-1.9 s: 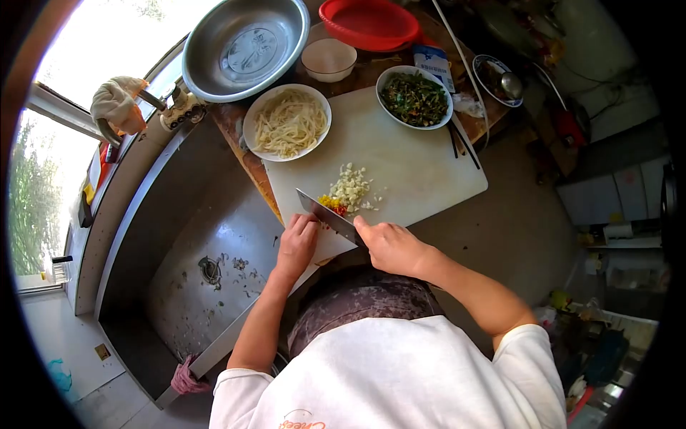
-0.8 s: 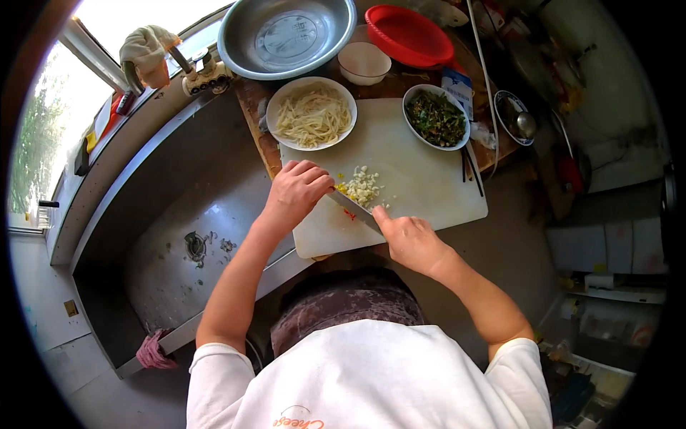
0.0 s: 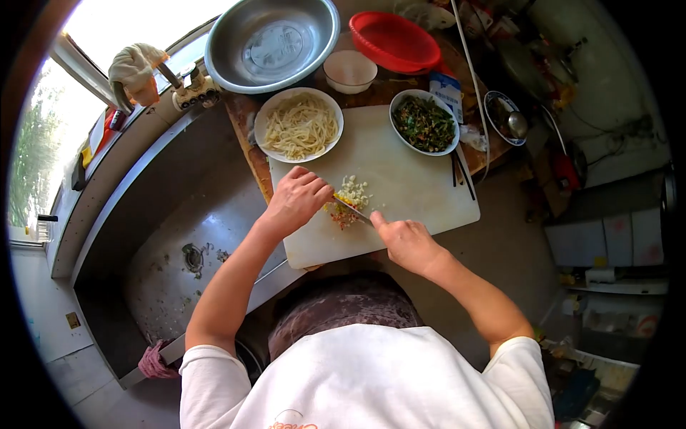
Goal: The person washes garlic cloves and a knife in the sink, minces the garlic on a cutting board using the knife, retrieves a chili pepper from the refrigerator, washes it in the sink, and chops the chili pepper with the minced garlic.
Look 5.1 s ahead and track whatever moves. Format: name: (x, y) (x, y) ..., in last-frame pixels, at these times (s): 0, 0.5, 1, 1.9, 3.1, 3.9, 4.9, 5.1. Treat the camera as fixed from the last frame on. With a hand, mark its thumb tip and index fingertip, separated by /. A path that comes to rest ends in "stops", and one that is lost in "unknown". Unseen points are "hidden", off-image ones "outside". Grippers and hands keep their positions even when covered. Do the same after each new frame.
steel cleaver with yellow handle: (352, 209) (348, 207) (357, 203) (352, 200) (351, 196) (355, 196) (353, 222) (356, 208)
left hand: (327, 199)/(325, 192) (326, 201)/(323, 196) (336, 194)/(333, 186) (332, 193)/(326, 185) (334, 184)/(325, 176) (337, 190)/(328, 184) (336, 209)/(328, 200) (336, 196)/(327, 189)
right hand: (393, 238)/(382, 219) (390, 236)/(377, 214) (397, 227)/(382, 204) (391, 224)/(378, 204) (390, 217)/(376, 197) (392, 221)/(380, 203) (385, 241)/(375, 220) (390, 227)/(381, 208)

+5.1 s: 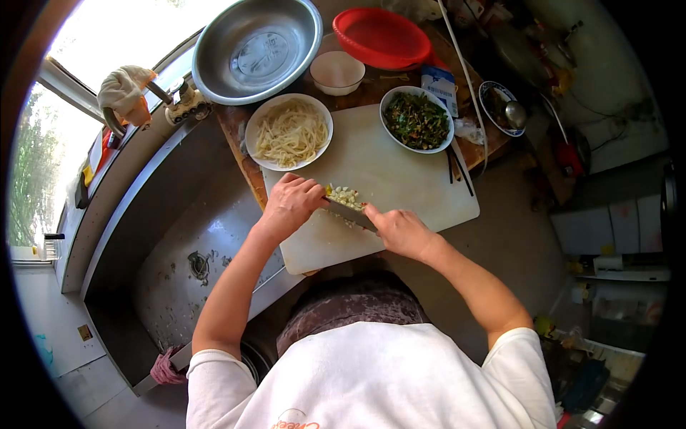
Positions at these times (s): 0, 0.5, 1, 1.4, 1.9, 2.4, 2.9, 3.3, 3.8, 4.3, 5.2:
steel cleaver with yellow handle: (347, 213) (346, 206) (341, 210) (355, 199) (347, 202) (352, 202) (343, 202) (348, 200) (376, 209) (344, 195) (343, 209)
left hand: (326, 203)/(316, 197) (326, 200)/(317, 194) (325, 202)/(312, 197) (337, 189)/(328, 185) (332, 196)/(320, 190) (338, 191)/(328, 185) (326, 194)/(314, 188) (333, 192)/(321, 186) (365, 195)/(363, 184) (319, 183)/(314, 175) (320, 197)/(316, 190)
right hand: (383, 231)/(373, 212) (387, 222)/(374, 205) (384, 226)/(370, 208) (395, 220)/(380, 199) (389, 221)/(377, 205) (392, 221)/(380, 204) (381, 222)/(367, 200) (387, 219)/(372, 198) (399, 248)/(396, 223) (387, 216)/(374, 200) (390, 232)/(376, 216)

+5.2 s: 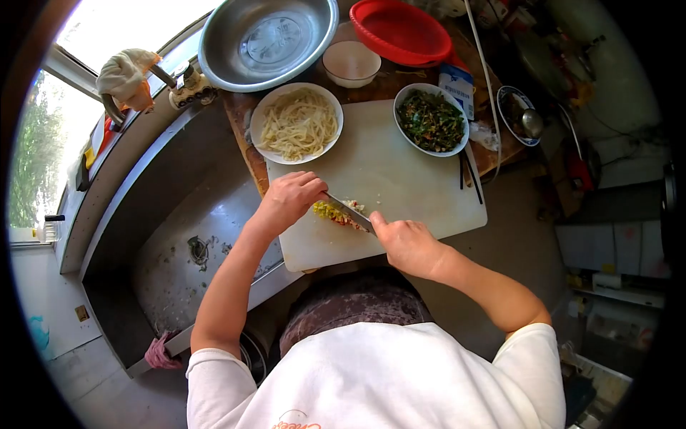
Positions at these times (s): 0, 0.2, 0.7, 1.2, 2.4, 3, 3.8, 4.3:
steel cleaver with yellow handle: (348, 211) (350, 213) (363, 209) (356, 212) (349, 213) (359, 209) (344, 207) (345, 200)
left hand: (324, 197)/(321, 190) (330, 202)/(324, 196) (341, 193)/(336, 186) (336, 197)/(329, 190) (333, 197)/(325, 189) (341, 196)/(335, 189) (325, 194)/(317, 185) (326, 188)/(317, 180)
right hand: (395, 239)/(382, 222) (388, 242)/(378, 219) (396, 236)/(386, 212) (389, 240)/(379, 214) (388, 237)/(375, 208) (393, 235)/(383, 208) (382, 231)/(370, 211) (384, 222)/(370, 196)

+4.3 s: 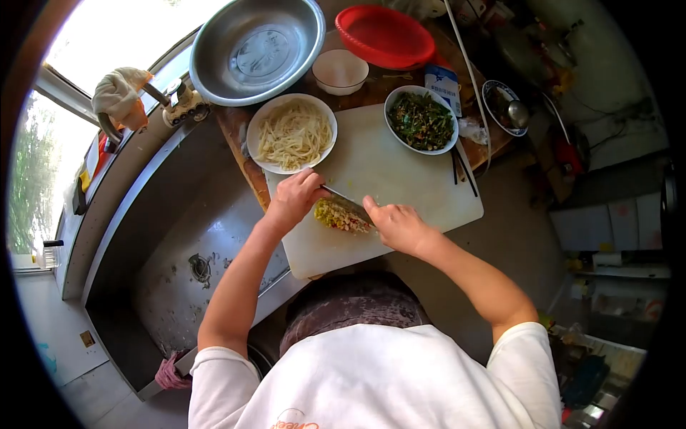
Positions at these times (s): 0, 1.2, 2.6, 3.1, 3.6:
steel cleaver with yellow handle: (346, 204) (354, 199) (387, 235) (420, 222) (422, 188)
left hand: (327, 194)/(318, 186) (326, 201)/(307, 169) (385, 215)/(375, 181) (341, 211)/(340, 189) (361, 164)/(351, 168)
right hand: (385, 221)/(370, 198) (394, 233)/(387, 210) (396, 252)/(397, 250) (453, 234)/(452, 231) (448, 211)/(446, 210)

